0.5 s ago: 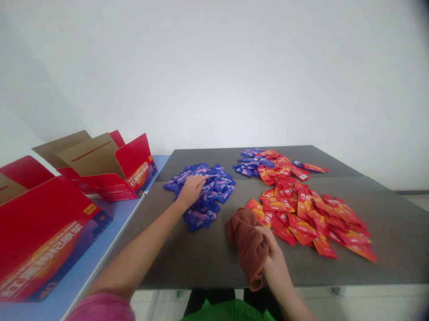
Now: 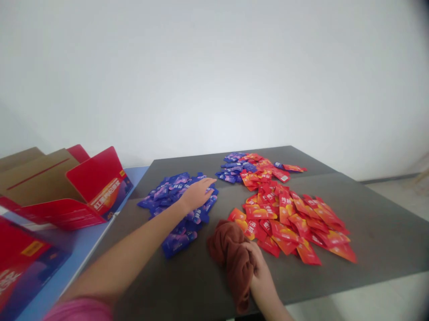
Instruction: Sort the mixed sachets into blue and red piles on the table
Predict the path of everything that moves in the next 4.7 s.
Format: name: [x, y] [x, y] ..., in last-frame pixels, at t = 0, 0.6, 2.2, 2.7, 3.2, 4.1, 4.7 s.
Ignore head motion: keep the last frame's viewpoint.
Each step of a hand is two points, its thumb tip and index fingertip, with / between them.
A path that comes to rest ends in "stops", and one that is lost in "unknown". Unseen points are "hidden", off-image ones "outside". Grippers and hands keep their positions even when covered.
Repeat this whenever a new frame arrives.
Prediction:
brown cloth: [232, 259] [229, 252] hidden hidden hidden [246, 281] [248, 256]
blue sachet: hidden [234, 177] [225, 239] [231, 259] [231, 257] [223, 270] [184, 189]
blue sachet: hidden [235, 175] [227, 236] [223, 240] [214, 240] stops
left hand: [212, 190]/[217, 181] [231, 183]/[230, 179] [219, 253]/[222, 248] [221, 257]/[220, 238] [222, 273]/[226, 258] [228, 283]/[233, 268] [180, 199]/[181, 184]

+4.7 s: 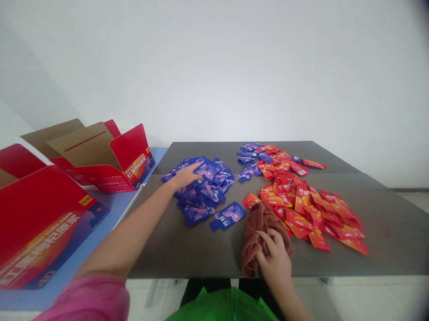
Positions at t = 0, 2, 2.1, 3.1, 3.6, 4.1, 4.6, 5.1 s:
brown cloth: [260, 234] hidden [261, 250] [264, 243] [264, 225] [258, 233] [281, 215] [260, 216]
blue sachet: [229, 216] [200, 179] [200, 178] hidden hidden hidden hidden hidden
blue sachet: [247, 173] [247, 173] [247, 173] [247, 176] [243, 202] [239, 215] [239, 230] [229, 250]
left hand: [201, 177]/[201, 164] [197, 183]/[195, 172] [195, 182]/[195, 173] [249, 170]/[249, 170] [237, 221]/[254, 225] [239, 237]/[244, 213] [233, 236]/[238, 225] [235, 248]/[241, 231]

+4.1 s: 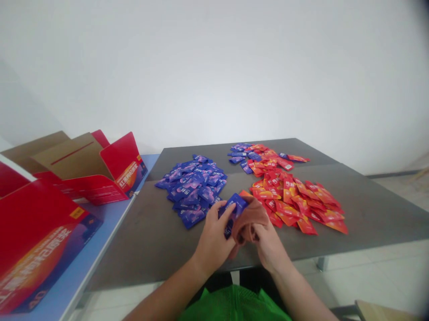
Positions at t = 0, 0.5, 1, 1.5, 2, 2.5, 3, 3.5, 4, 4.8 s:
brown cloth: [249, 223] [268, 204] [251, 209] [248, 217] [246, 225] [244, 228] [244, 227] [243, 225] [242, 224] [241, 237]
blue sachet: [233, 210] [233, 224] [225, 243] [197, 200] hidden hidden hidden hidden hidden hidden
pile of red sachets: [298, 202] [298, 202] [298, 202] [298, 202] [298, 202] [294, 198] [300, 193] stops
blue sachet: [246, 167] [246, 167] [246, 167] [246, 167] [246, 167] [246, 167] [246, 167] [242, 163] [244, 162] [225, 199]
left hand: [234, 231]/[237, 208] [229, 230]/[233, 220] [231, 241]/[235, 225] [201, 203]/[200, 190] [235, 236]/[243, 218] [233, 239]/[242, 221] [234, 239]/[243, 221] [235, 240]/[243, 220] [235, 237]/[242, 218] [224, 199]/[229, 191]
right hand: [250, 214]/[248, 201] [270, 209]/[267, 204] [249, 216]/[250, 204] [252, 217]/[255, 205] [255, 216]/[251, 208] [255, 214]/[248, 208] [264, 207]/[259, 200] [242, 176]/[242, 171] [250, 169]/[246, 171] [236, 193]/[233, 195]

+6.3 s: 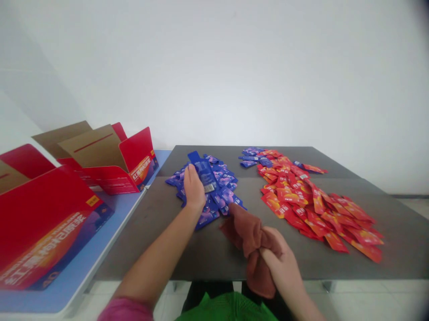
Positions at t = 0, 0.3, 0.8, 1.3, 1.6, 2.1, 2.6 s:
brown cloth: [251, 245] [260, 240] [261, 231] [263, 227] [264, 225] [282, 208] [274, 239]
blue sachet: [247, 164] [247, 164] [247, 164] [252, 160] [250, 165] [264, 233] [265, 212]
right hand: [262, 251]/[254, 235] [271, 244]/[267, 231] [274, 243]/[272, 229] unknown

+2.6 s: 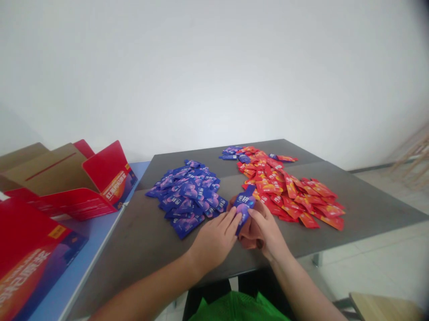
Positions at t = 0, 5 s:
left hand: [236, 235]/[242, 216] [244, 153]/[240, 150]

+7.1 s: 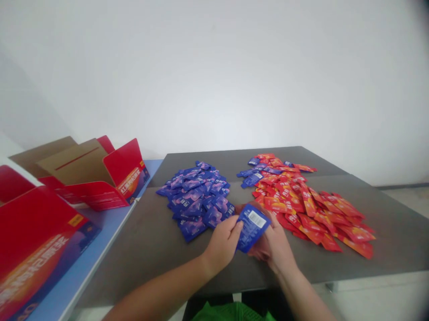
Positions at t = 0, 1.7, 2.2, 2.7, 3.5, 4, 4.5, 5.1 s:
brown cloth: [260, 244] [267, 233] [255, 242] [263, 239] [259, 239] [272, 229] [274, 254] [255, 239]
blue sachet: [252, 180] hidden [231, 204] [214, 196] hidden hidden hidden hidden
blue sachet: [245, 174] [245, 174] [245, 174] [245, 174] [248, 170] [253, 187] [264, 227] [223, 206]
right hand: [260, 214]/[254, 207] [261, 226]/[261, 212] [267, 224]/[258, 215] [280, 229]/[278, 224] [275, 230]/[272, 225] [262, 237]/[263, 223] [272, 224]/[260, 214] [267, 227]/[259, 217]

